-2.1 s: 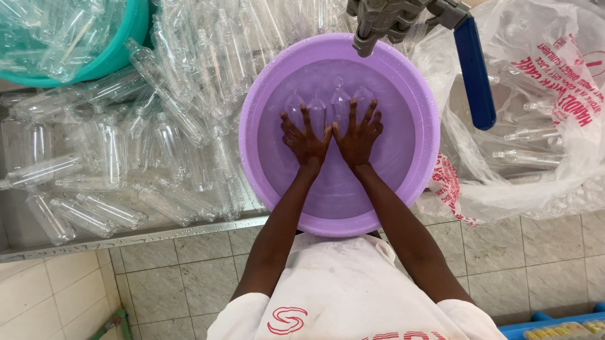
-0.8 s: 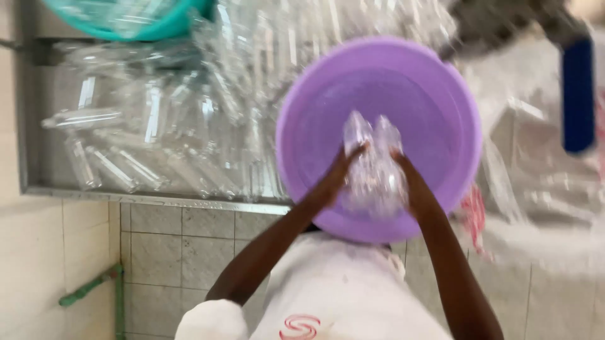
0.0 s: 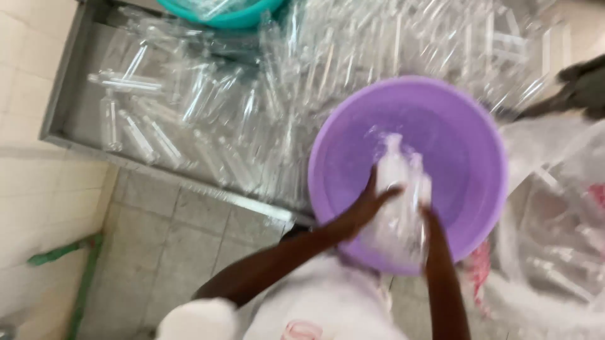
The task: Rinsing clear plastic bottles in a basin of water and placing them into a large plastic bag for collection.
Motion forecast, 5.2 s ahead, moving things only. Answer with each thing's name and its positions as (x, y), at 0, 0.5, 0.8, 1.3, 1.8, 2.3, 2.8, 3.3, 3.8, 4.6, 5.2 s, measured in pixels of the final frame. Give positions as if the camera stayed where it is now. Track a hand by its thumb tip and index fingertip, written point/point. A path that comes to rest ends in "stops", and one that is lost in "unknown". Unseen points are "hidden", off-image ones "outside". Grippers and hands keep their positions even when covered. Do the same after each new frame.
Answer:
bunch of clear plastic bottles: (401, 203) (407, 215) (404, 217) (405, 228) (402, 229) (396, 232) (410, 222) (387, 210) (344, 86) hidden hidden
left hand: (402, 199)/(372, 172) (415, 207)/(384, 172) (409, 200)/(380, 174) (407, 196)/(379, 167) (398, 196)/(377, 164) (384, 200)/(367, 183) (351, 233)/(359, 177) (326, 160)/(354, 161) (330, 73)/(302, 53) (356, 50)/(331, 6) (442, 203)/(438, 180)
right hand: (421, 228)/(429, 213) (409, 198)/(421, 184) (412, 259)/(432, 221) (428, 206)/(405, 198) (439, 223)/(423, 215) (420, 251)/(426, 229) (449, 266)/(471, 233) (388, 227)/(392, 215) (366, 73)/(393, 62) (438, 258)/(440, 248) outside

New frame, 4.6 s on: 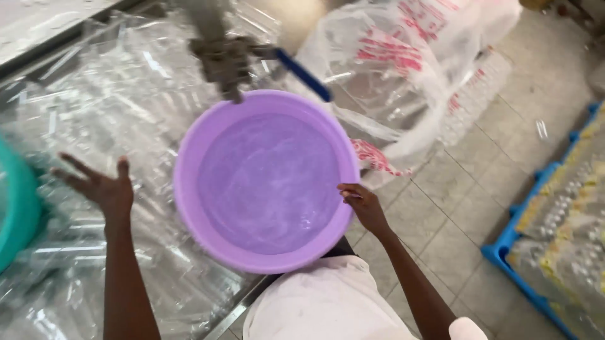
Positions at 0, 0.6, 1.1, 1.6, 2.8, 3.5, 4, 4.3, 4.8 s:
large plastic bag with red print: (392, 80) (392, 80) (399, 54) (419, 69) (393, 67) (391, 62) stops
bunch of clear plastic bottles: hidden hidden hidden hidden hidden (407, 97) (369, 95) (328, 139) (263, 203)
left hand: (127, 160)/(63, 159) (298, 170)/(282, 160) (361, 89)/(339, 78) (334, 56)/(331, 48) (366, 84)/(350, 66) (370, 105)/(353, 83) (379, 75)/(347, 88) (332, 104)/(331, 111) (277, 198)/(253, 199)
right hand: (344, 194)/(338, 186) (434, 61)/(435, 41) outside unknown

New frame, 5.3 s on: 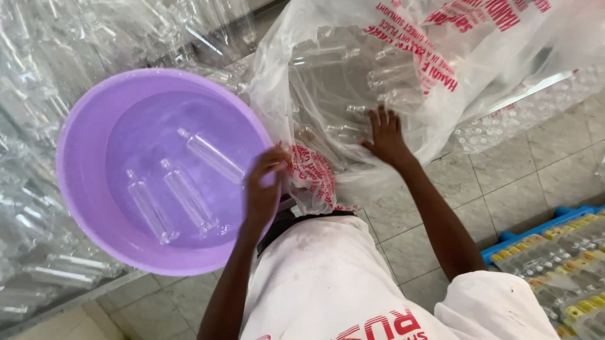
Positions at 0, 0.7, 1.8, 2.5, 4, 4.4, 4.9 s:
bunch of clear plastic bottles: hidden hidden (378, 110) (207, 184) (207, 184) hidden hidden
clear plastic bottle: hidden (327, 116) (310, 132) (176, 199) hidden hidden hidden
bunch of clear plastic bottles: hidden hidden hidden hidden (384, 116) (213, 182) hidden
left hand: (281, 168)/(283, 157) (341, 136)/(310, 106) (326, 148)/(299, 127) (185, 191)/(141, 186) (360, 148)/(341, 109) (217, 196)/(176, 176) (247, 164)/(237, 150)
right hand: (358, 145)/(369, 111) (359, 142)/(345, 110) (393, 114)/(381, 99) (238, 187)/(231, 147) (438, 99)/(393, 97) (247, 207)/(234, 174) (354, 99)/(357, 87)

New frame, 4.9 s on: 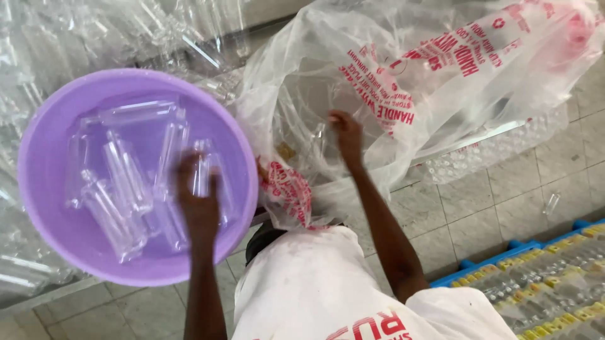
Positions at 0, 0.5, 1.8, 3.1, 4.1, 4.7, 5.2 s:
large plastic bag with red print: (388, 94) (408, 96) (409, 113) (384, 116) stops
bunch of clear plastic bottles: hidden hidden hidden hidden (189, 190) (196, 178) (181, 170)
left hand: (214, 170)/(205, 155) (339, 57)/(338, 1) (319, 118)/(308, 95) (190, 193)/(148, 186) (195, 214)/(170, 196) (194, 187)/(160, 178) (172, 198)/(142, 186)
right hand: (327, 119)/(331, 109) (485, 53)/(536, 29) (336, 123)/(333, 100) (219, 200)/(217, 183) (191, 174)/(222, 155) (178, 174)/(214, 145) (183, 169)/(197, 128)

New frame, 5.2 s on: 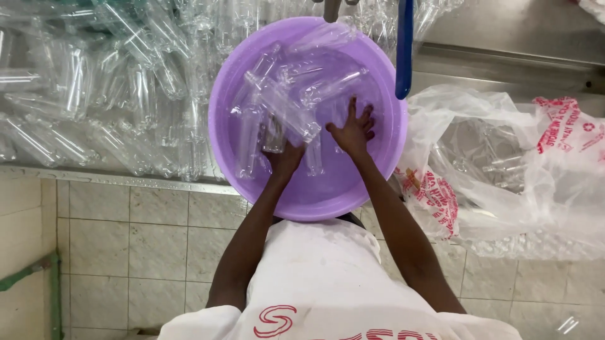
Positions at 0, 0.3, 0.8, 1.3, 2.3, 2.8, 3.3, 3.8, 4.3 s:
left hand: (305, 147)/(279, 127) (299, 143)/(278, 128) (293, 138)/(268, 107) (277, 127)/(282, 112) (271, 123)/(275, 106) (270, 124)/(274, 105) (272, 126)/(273, 106) (285, 120)/(278, 105) (296, 123)/(280, 107)
right hand: (325, 127)/(353, 99) (322, 134)/(336, 102) (320, 139)/(327, 110) (331, 131)/(334, 119) (312, 123)/(332, 93) stops

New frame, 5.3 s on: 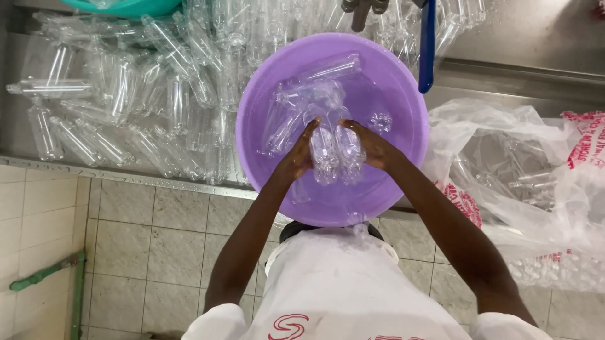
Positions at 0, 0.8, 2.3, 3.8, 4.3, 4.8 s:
bunch of clear plastic bottles: (336, 149) (355, 163) (372, 185) (367, 195) (332, 174) (315, 170)
left hand: (299, 152)/(314, 126) (344, 144)/(313, 135) (336, 178)/(330, 156) (336, 168)/(335, 153) (281, 142)/(304, 138) (271, 128)/(295, 136)
right hand: (372, 171)/(347, 127) (391, 161)/(379, 167) (421, 187)/(400, 163) (389, 207)/(393, 163) (337, 214)/(360, 158) (347, 168)/(334, 156)

